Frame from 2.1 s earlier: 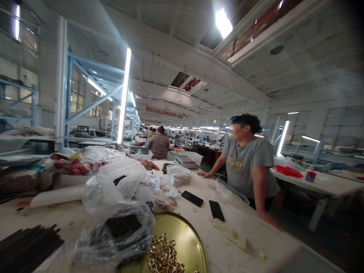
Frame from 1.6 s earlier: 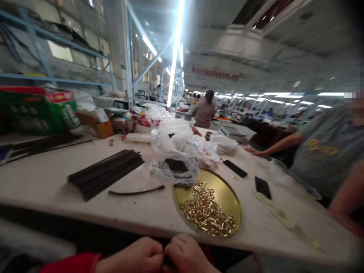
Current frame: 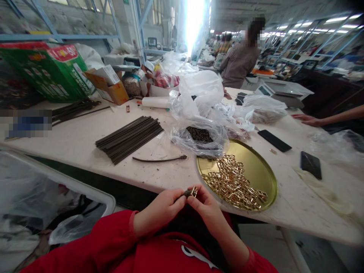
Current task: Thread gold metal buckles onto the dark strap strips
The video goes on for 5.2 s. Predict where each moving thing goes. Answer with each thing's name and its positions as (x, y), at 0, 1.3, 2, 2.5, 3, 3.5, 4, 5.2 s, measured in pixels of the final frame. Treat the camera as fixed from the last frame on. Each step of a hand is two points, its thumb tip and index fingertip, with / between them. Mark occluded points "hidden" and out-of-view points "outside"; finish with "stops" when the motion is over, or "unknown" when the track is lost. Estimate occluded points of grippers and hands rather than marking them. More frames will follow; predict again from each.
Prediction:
dark strap with gold buckle: (188, 193) (168, 160) (160, 162) stops
dark strap strip: hidden hidden (152, 137) (180, 176) (190, 192) (191, 189) (194, 191) (190, 185)
left hand: (187, 198)/(187, 207) (168, 161)/(167, 165) (146, 144)/(145, 143) (173, 174)/(174, 178) (195, 194)/(198, 195) (196, 189)/(197, 192) (199, 192)/(198, 192) (185, 187)/(189, 188)
right hand: (189, 198)/(190, 193) (186, 164)/(189, 156) (181, 177)/(176, 173) (201, 170)/(197, 166) (207, 174)/(209, 187) (200, 177)/(204, 188) (202, 181)/(204, 193) (203, 188)/(202, 197)

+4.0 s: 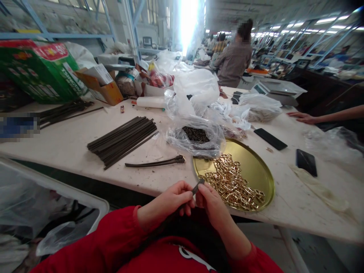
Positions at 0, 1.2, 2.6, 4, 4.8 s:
dark strap strip: (190, 195) (186, 188) (172, 156) (183, 170) (187, 182)
small dark keeper loop: hidden hidden hidden (196, 161) (199, 179)
left hand: (195, 195)/(194, 195) (180, 190)/(185, 191) (175, 156)/(174, 156) (183, 171)/(180, 176) (186, 183)/(185, 191)
right hand: (198, 184)/(200, 196) (199, 191)/(198, 200) (199, 137)/(197, 137) (200, 163)/(200, 157) (199, 179)/(196, 171)

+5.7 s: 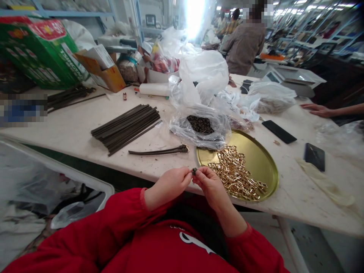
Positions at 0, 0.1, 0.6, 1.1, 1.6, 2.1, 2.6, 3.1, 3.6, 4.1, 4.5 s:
dark strap strip: (191, 174) (191, 175) (193, 180) (202, 177) (198, 168) (198, 170) (190, 170) (192, 167) (189, 165) (185, 163) (189, 166)
small dark keeper loop: (195, 172) (194, 174) (201, 177) (196, 177) hidden hidden hidden hidden hidden hidden hidden
gold metal buckle: hidden hidden hidden hidden (229, 153) (204, 176) (197, 173) (197, 171) (198, 172) (195, 173) (198, 170)
left hand: (192, 174)/(190, 182) (191, 175)/(190, 183) (192, 182)/(189, 191) (196, 177)/(200, 171) (194, 171)/(193, 180) (203, 175)/(198, 182) (194, 175)/(191, 181) (197, 177)/(198, 183) (198, 171)/(192, 178) (193, 167)/(188, 174) (198, 171)/(192, 179)
right hand: (196, 173)/(197, 174) (195, 175)/(196, 177) (200, 179)/(199, 176) (197, 179)/(196, 177) (232, 153)/(230, 156) (205, 177)/(200, 175) (200, 174)/(196, 173) (200, 173)/(197, 168) (199, 172)/(201, 176) (195, 177)/(192, 179) (203, 171)/(199, 169)

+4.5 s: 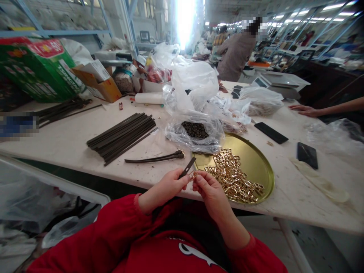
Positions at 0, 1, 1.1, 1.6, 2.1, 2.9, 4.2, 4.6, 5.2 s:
dark strap strip: (184, 172) (186, 173) (185, 172) (184, 172) (186, 171) (186, 173) (187, 172) (186, 172) (188, 182)
left hand: (193, 177)/(187, 185) (192, 177)/(188, 185) (191, 177)/(186, 184) (190, 176)/(185, 184) (190, 177)/(187, 183) (190, 179)/(188, 181) (190, 176)/(188, 181) (191, 175)/(188, 182) (185, 185)/(186, 193)
right hand: (197, 176)/(194, 175) (196, 177)/(194, 176) (196, 178)/(195, 177) (195, 177)/(197, 176) (195, 179)/(193, 175) (192, 182)/(189, 180) (191, 176)/(192, 168) (192, 173)/(192, 169) (201, 177)/(201, 172)

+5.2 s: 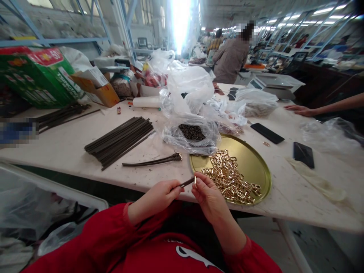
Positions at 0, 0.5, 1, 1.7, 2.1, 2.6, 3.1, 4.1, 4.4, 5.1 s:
dark strap strip: (184, 184) (185, 187) (183, 186) (181, 207) (184, 211) (185, 198) (183, 188) (181, 186) (182, 183) (184, 184)
gold metal buckle: (195, 180) (186, 188) (184, 188) (182, 198) (186, 210) (188, 197) (187, 188) (183, 187) (186, 183) (186, 184)
left hand: (181, 188)/(182, 196) (188, 191)/(186, 192) (184, 189)/(182, 191) (182, 202)/(182, 202) (188, 211)/(184, 212) (188, 201)/(187, 205) (185, 189)/(184, 194) (183, 188)/(187, 191) (180, 185)/(185, 173) (185, 184)/(186, 191)
right hand: (196, 180)/(197, 175) (189, 185)/(189, 186) (188, 187)/(189, 188) (183, 210)/(183, 205) (187, 219)/(192, 216) (189, 201)/(192, 196) (191, 192)/(189, 189) (188, 192)/(182, 187) (190, 183)/(186, 184) (181, 178)/(184, 177)

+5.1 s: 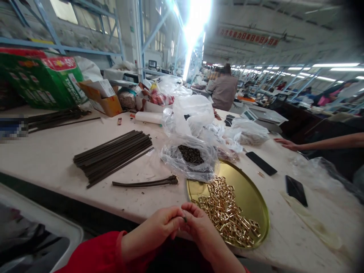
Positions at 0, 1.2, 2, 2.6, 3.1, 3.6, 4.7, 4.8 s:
dark strap strip: (183, 219) (172, 189) (182, 207) (180, 212) (179, 211) (178, 213) (179, 224) (178, 226)
gold metal buckle: (185, 219) (176, 188) hidden hidden hidden (183, 214) (195, 218) (195, 221)
small dark keeper loop: hidden (186, 169) (186, 207) (184, 212) (182, 211) (180, 212) (185, 223) (184, 226)
left hand: (184, 220)/(185, 229) (175, 190)/(175, 196) (182, 208)/(181, 216) (181, 213)/(180, 221) (179, 213)/(185, 213) (178, 217)/(182, 195) (184, 230)/(183, 226) (184, 230)/(182, 228)
right hand: (181, 212)/(183, 209) (186, 169)/(187, 171) (187, 210)/(189, 211) (185, 213)/(184, 206) (182, 216)/(182, 209) (188, 213)/(180, 209) (188, 219)/(189, 216) (185, 223)/(189, 220)

